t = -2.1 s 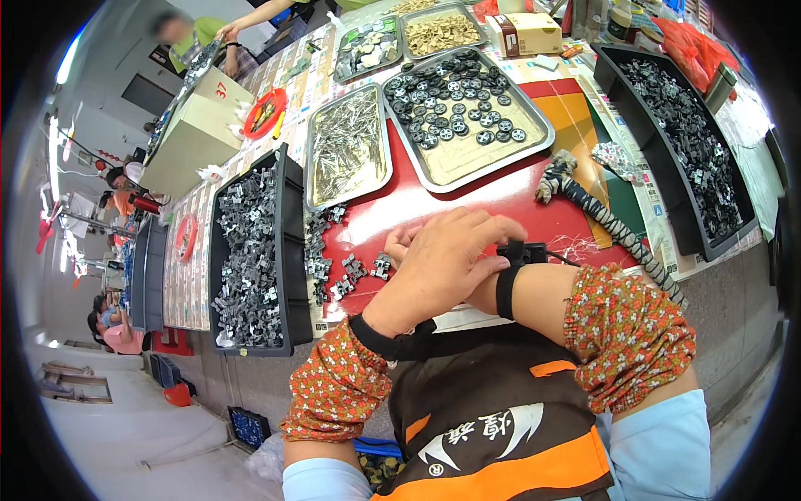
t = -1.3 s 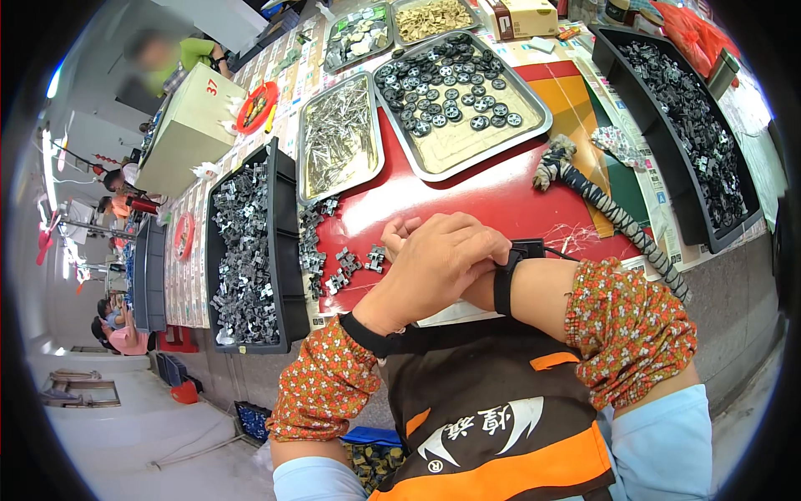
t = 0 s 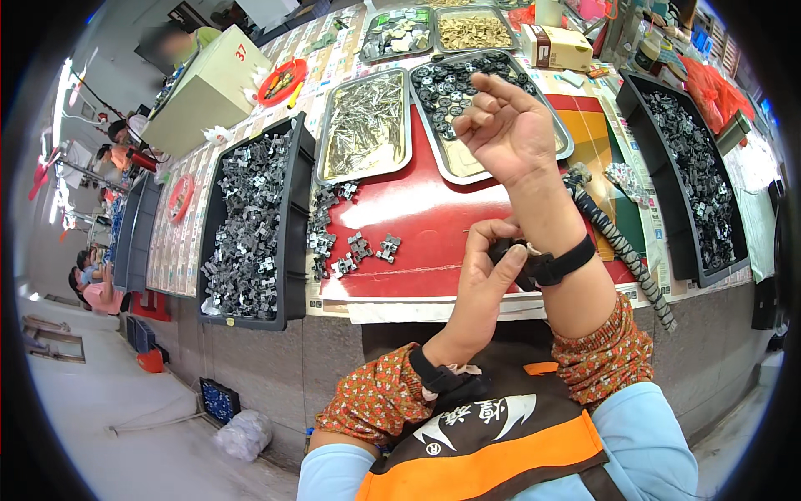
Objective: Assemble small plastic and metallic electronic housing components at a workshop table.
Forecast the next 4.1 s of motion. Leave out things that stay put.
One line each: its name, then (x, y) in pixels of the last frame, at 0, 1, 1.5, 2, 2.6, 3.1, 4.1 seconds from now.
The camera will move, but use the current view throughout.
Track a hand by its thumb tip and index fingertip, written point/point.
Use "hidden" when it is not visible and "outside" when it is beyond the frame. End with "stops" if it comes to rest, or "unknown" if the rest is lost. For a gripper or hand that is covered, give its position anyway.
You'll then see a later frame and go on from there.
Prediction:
left hand: (520, 249)/(515, 227) (563, 298)/(558, 292) (562, 254)/(560, 235) (521, 242)/(523, 222) (559, 299)/(559, 292) (538, 289)/(537, 284) (423, 298)/(428, 294)
right hand: (496, 78)/(480, 78) (527, 97)/(520, 94) (546, 93)/(541, 90) (574, 87)/(566, 79) (621, 94)/(618, 88) (688, 75)/(698, 89) (473, 295)/(474, 285)

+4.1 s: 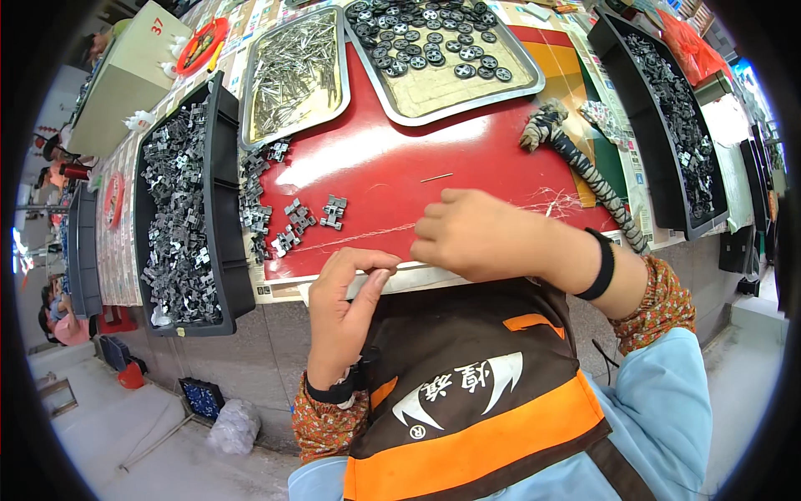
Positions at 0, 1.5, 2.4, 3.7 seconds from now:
left hand: (380, 272)/(386, 265) (232, 162)/(230, 151) (268, 73)/(265, 65) (151, 133)/(143, 137)
right hand: (438, 257)/(438, 246) (367, 308)/(331, 281) (320, 394)/(277, 353) (319, 329)/(309, 316)

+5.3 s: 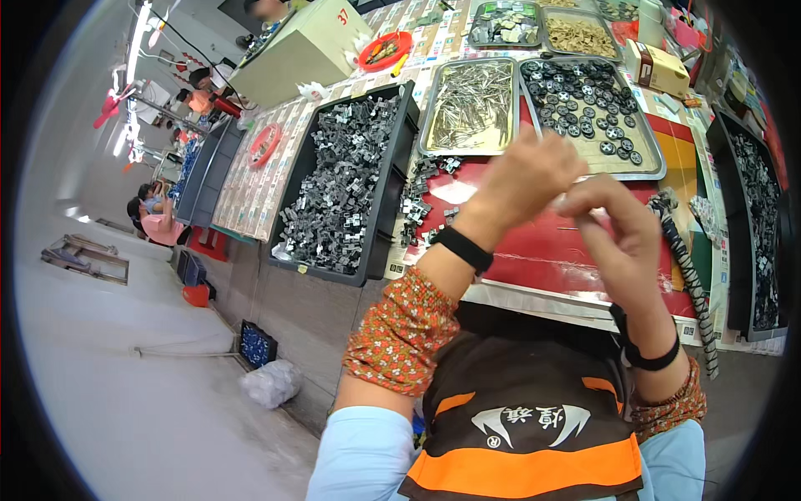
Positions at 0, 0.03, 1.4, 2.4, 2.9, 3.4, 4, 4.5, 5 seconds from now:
left hand: (554, 173)/(555, 170) (566, 200)/(566, 199) (587, 389)/(592, 384) (582, 391)/(595, 377) (611, 402)/(616, 386) (589, 408)/(594, 403) (565, 382)/(576, 369) (546, 390)/(567, 375) (557, 393)/(589, 392)
right hand: (581, 224)/(570, 209) (594, 225)/(582, 212) (509, 335)/(512, 351) (517, 392)/(487, 378) (505, 366)/(489, 353) (493, 354)/(475, 342) (501, 367)/(491, 368) (505, 379)/(500, 378) (504, 366)/(504, 366)

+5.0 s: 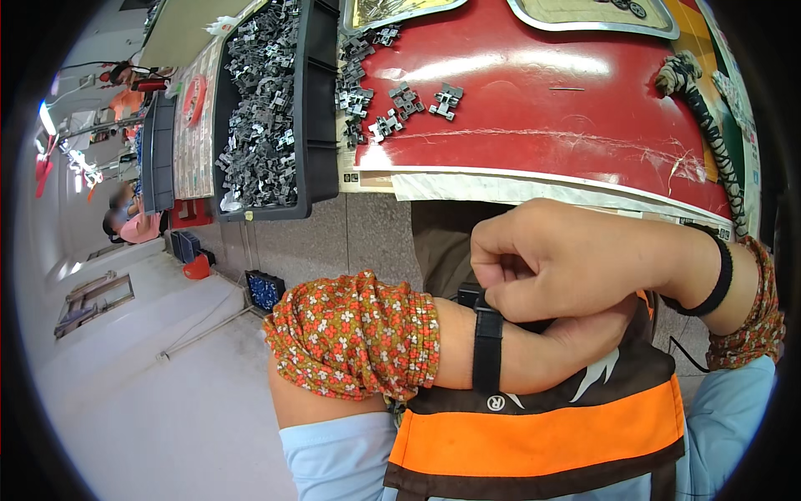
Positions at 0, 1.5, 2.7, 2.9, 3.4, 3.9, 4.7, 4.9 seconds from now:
left hand: (580, 309)/(618, 305) outside (303, 10)/(293, 6) outside outside outside outside outside
right hand: (509, 300)/(510, 294) (469, 163)/(457, 109) (435, 215)/(415, 143) (409, 174)/(381, 105) (427, 211)/(410, 181) (452, 170)/(430, 128) (405, 326)/(371, 293) (442, 292)/(413, 263)

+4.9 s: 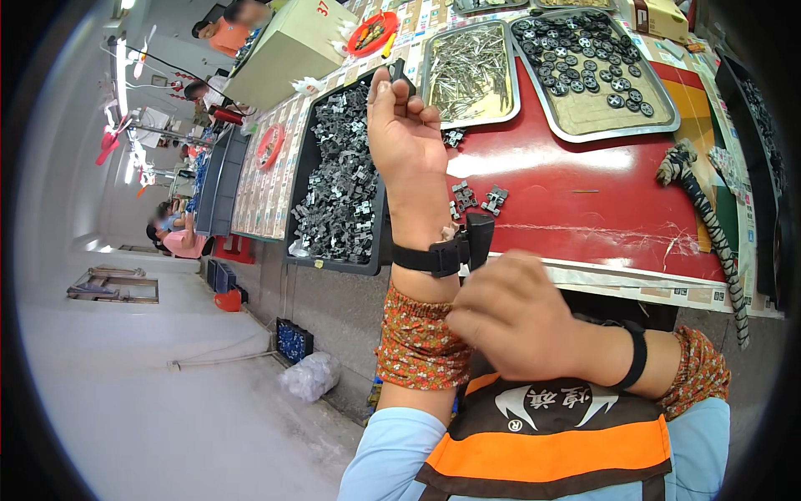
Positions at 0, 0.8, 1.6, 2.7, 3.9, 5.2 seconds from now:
left hand: (383, 83)/(380, 71) (491, 311)/(508, 302) (509, 238)/(520, 230) (718, 305)/(716, 290) (703, 280)/(705, 253) (476, 93)/(475, 95)
right hand: (477, 335)/(460, 311) (669, 256)/(668, 245) (715, 169)/(704, 165) (631, 60)/(628, 60) (612, 103)/(605, 94) (512, 270)/(517, 261)

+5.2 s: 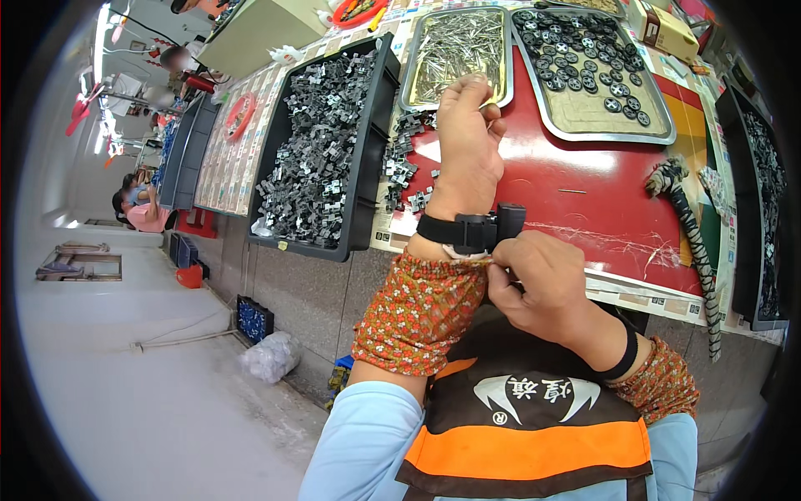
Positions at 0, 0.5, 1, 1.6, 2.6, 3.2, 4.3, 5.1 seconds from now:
thin metal axle pin: (572, 192) (572, 192) (572, 192) (572, 192) (572, 192) (568, 201) (622, 205) (577, 253)
small grey plastic and metal housing: (445, 181) (445, 181) (445, 181) (445, 181) (445, 181) (440, 173) (572, 266) (556, 251)
left hand: (474, 75)/(473, 78) (487, 79)/(494, 77) (477, 71)/(493, 61) (498, 57)/(514, 37) (498, 280)/(507, 272) (471, 203)/(464, 181) (563, 269)/(568, 256) (545, 251)/(551, 246)
right hand: (497, 269)/(505, 261) (498, 320)/(513, 310) (487, 274)/(476, 242) (478, 286)/(469, 254) (599, 210)/(593, 195) (582, 211)/(582, 200) (638, 220)/(629, 212) (592, 269)/(593, 257)

